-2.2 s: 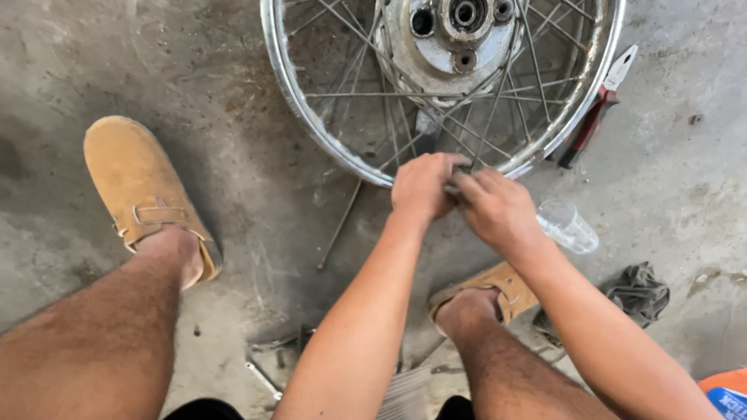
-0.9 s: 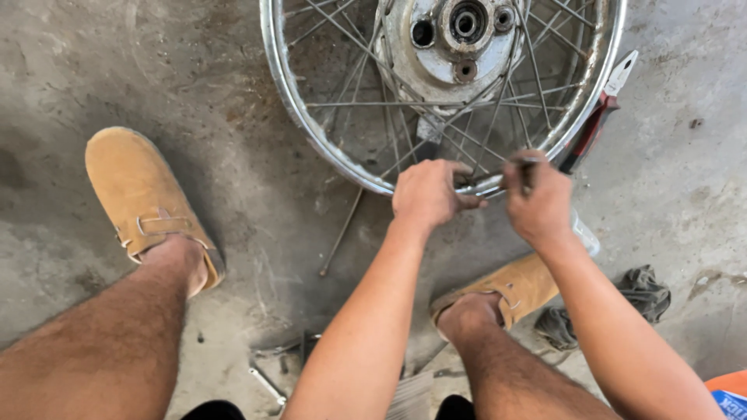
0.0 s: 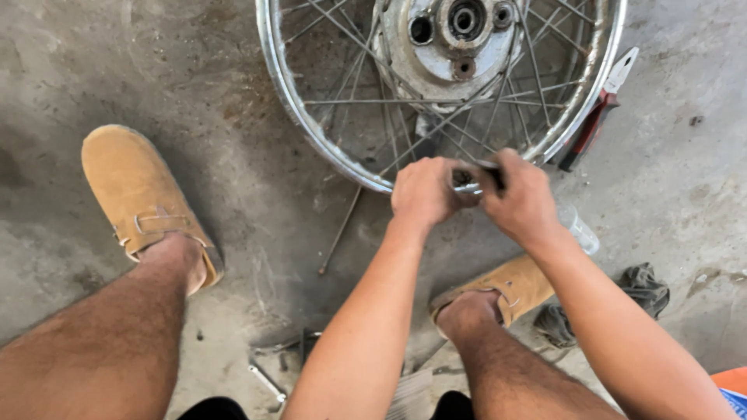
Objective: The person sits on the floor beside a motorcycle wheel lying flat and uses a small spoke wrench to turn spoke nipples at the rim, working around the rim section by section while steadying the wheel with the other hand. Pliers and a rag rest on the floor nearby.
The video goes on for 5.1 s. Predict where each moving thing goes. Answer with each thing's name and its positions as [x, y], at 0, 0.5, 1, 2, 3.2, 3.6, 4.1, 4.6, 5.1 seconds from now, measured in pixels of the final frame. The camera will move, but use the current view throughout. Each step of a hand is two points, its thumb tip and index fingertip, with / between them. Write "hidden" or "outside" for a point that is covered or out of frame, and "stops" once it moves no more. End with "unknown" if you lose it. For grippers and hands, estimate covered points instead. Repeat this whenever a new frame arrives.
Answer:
spoked motorcycle wheel: [446, 36] [447, 41] [444, 41] [443, 43] [432, 42] [431, 46] [428, 43] stops
small metal spoke wrench: [486, 170] [527, 162] [497, 171] [544, 180] [496, 193] [474, 197] [447, 203] [523, 186] [540, 160]
left hand: [475, 201]/[471, 179] [480, 206]/[464, 175] [476, 203]/[466, 177] [482, 206]/[465, 173] [473, 207]/[462, 189] [467, 206]/[463, 192] [445, 203]/[446, 190] [469, 207]/[459, 182] [470, 207]/[457, 184]
right hand: [476, 174]/[490, 171] [529, 156]/[539, 155] [491, 176]/[497, 167] [554, 186]/[561, 180] [494, 183]/[503, 193] [476, 197]/[478, 197] [454, 210]/[445, 202] [548, 189]/[535, 190] [585, 134]/[569, 141]

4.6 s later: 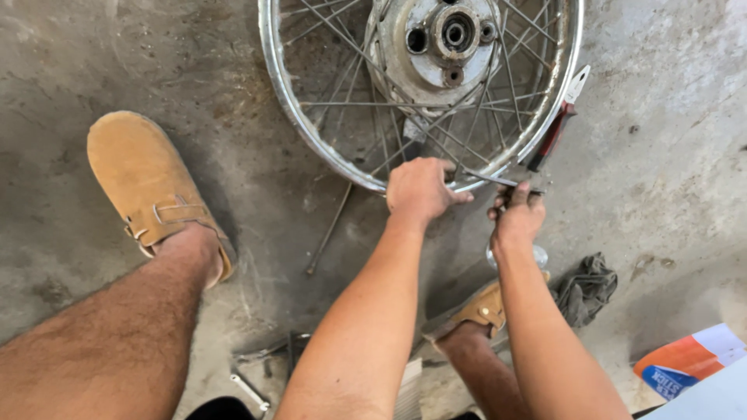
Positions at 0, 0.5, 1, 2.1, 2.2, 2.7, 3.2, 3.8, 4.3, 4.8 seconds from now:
spoked motorcycle wheel: [428, 42] [429, 41] [421, 37] [392, 27] [396, 27] [405, 28] [398, 21] [407, 22] [401, 28] [408, 28]
small metal spoke wrench: [505, 182] [519, 158] [473, 153] [436, 145] [435, 146] [433, 143] [456, 166] [459, 177] [462, 166] [444, 177]
left hand: [464, 198]/[451, 175] [464, 198]/[450, 178] [446, 194]/[440, 185] [411, 159]/[406, 153] [408, 158]/[401, 151] [401, 152]/[396, 143] [436, 187]/[421, 164] [438, 185]/[424, 164] [437, 188]/[421, 167] [442, 182]/[429, 161]
right hand: [528, 184]/[516, 186] [559, 134]/[544, 141] [483, 134]/[480, 150] [458, 131]/[452, 138] [456, 133]/[451, 140] [451, 133]/[440, 141] [469, 159]/[463, 161] [483, 175]/[470, 180] [485, 155]/[470, 176] [441, 179]/[445, 173]

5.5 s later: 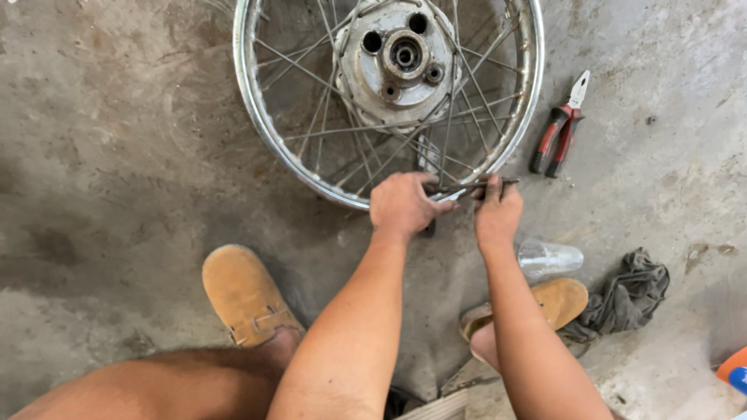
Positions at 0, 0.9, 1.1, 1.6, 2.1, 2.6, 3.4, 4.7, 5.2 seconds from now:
spoked motorcycle wheel: [393, 62] [387, 65] [383, 64] [384, 64] [387, 68] [386, 68] [386, 69] [378, 63] [380, 64]
small metal spoke wrench: [475, 186] [432, 214] [436, 207] [429, 214] [459, 203] [448, 206] [472, 192] [482, 180] [442, 184]
left hand: [450, 206]/[435, 186] [430, 194]/[424, 186] [430, 205]/[424, 187] [426, 197]/[424, 185] [446, 207]/[430, 189] [437, 204]/[429, 189] [442, 203]/[428, 187] [444, 194]/[432, 177] [421, 203]/[413, 187]
right hand: [494, 179]/[482, 194] [421, 215]/[424, 205] [424, 203]/[428, 195] [417, 215]/[421, 204] [458, 194]/[461, 204] [439, 201]/[447, 204] [474, 182]/[472, 199] [502, 175]/[489, 186] [444, 179]/[449, 190]

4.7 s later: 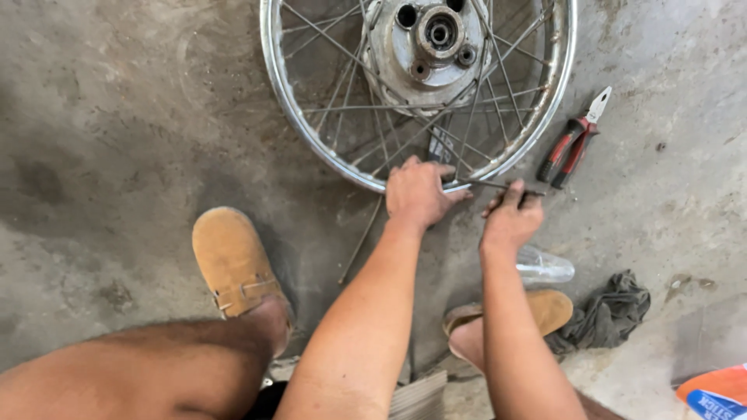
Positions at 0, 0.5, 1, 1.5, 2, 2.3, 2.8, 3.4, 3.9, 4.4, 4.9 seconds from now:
small metal spoke wrench: [501, 186] [463, 183] [476, 184] [444, 200] [447, 183] [492, 184] [478, 190] [463, 202] [450, 205] [477, 188] [444, 199]
left hand: [464, 193]/[453, 174] [437, 198]/[431, 181] [443, 199]/[434, 179] [430, 199]/[430, 183] [429, 198]/[430, 185] [442, 204]/[436, 184] [441, 205]/[435, 187] [438, 204]/[434, 186] [436, 203]/[432, 185] [440, 204]/[436, 182] [430, 192]/[431, 181]
right hand: [522, 184]/[507, 192] [466, 178]/[469, 190] [489, 180]/[483, 193] [433, 198]/[443, 201] [438, 183]/[453, 192] [510, 180]/[504, 192] [479, 188]/[485, 200] [458, 191]/[471, 204] [443, 201]/[455, 215] [483, 186]/[483, 202] [430, 193]/[447, 200]

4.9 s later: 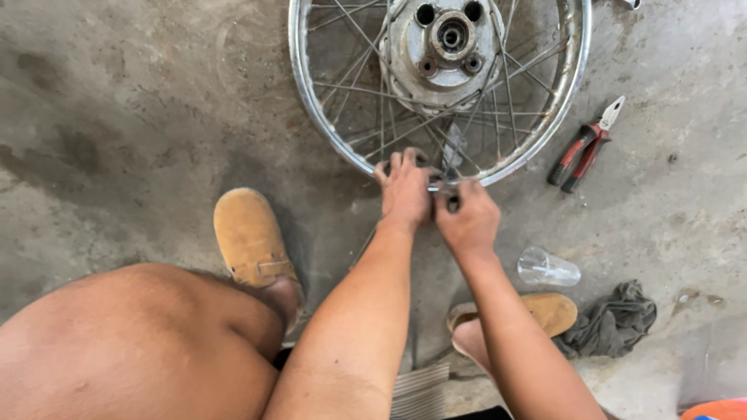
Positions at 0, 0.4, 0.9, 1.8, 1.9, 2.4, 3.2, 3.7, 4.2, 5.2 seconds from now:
small metal spoke wrench: [449, 195] [474, 192] [470, 186] [485, 186] [470, 187] [482, 184] [439, 191] [455, 186] [483, 183] [486, 180]
left hand: [436, 188]/[438, 177] [446, 197]/[443, 181] [444, 193]/[439, 184] [443, 199]/[439, 183] [445, 198]/[439, 182] [446, 201]/[440, 183] [434, 186]/[440, 181] [435, 194]/[439, 182] [449, 201]/[442, 182] [445, 200]/[440, 183]
right hand: [436, 188]/[452, 196] [473, 183]/[481, 199] [465, 180]/[473, 189] [485, 183]/[488, 196] [468, 180]/[477, 190] [492, 179]/[489, 190] [429, 185]/[441, 187] [449, 187]/[461, 185] [494, 181]/[493, 188] [482, 176]/[484, 182]

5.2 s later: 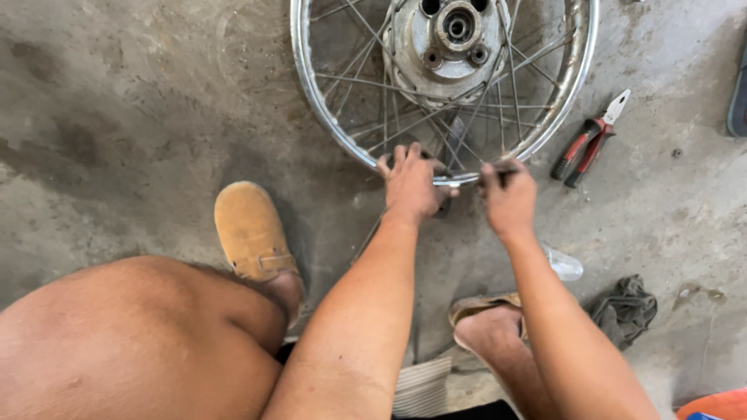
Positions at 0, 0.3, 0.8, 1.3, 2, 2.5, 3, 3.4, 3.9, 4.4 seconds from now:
small metal spoke wrench: [491, 174] [486, 172] [429, 170] [430, 173] [479, 175] [454, 171] [464, 171] [451, 169] [465, 169] [445, 151]
left hand: [450, 193]/[445, 176] [451, 191]/[445, 173] [435, 177]/[434, 165] [432, 172]/[433, 163] [451, 193]/[445, 174] [435, 189]/[445, 177] [444, 190]/[444, 173] [439, 185]/[441, 175] [445, 189]/[444, 174] [439, 171]/[441, 175]
right hand: [487, 169]/[489, 175] [490, 162]/[495, 174] [438, 175]/[430, 164] [444, 178]/[431, 164] [473, 172]/[484, 174] [448, 174]/[461, 173] [457, 166]/[472, 169] [445, 174]/[456, 173] [458, 167]/[470, 169] [445, 159]/[450, 153]

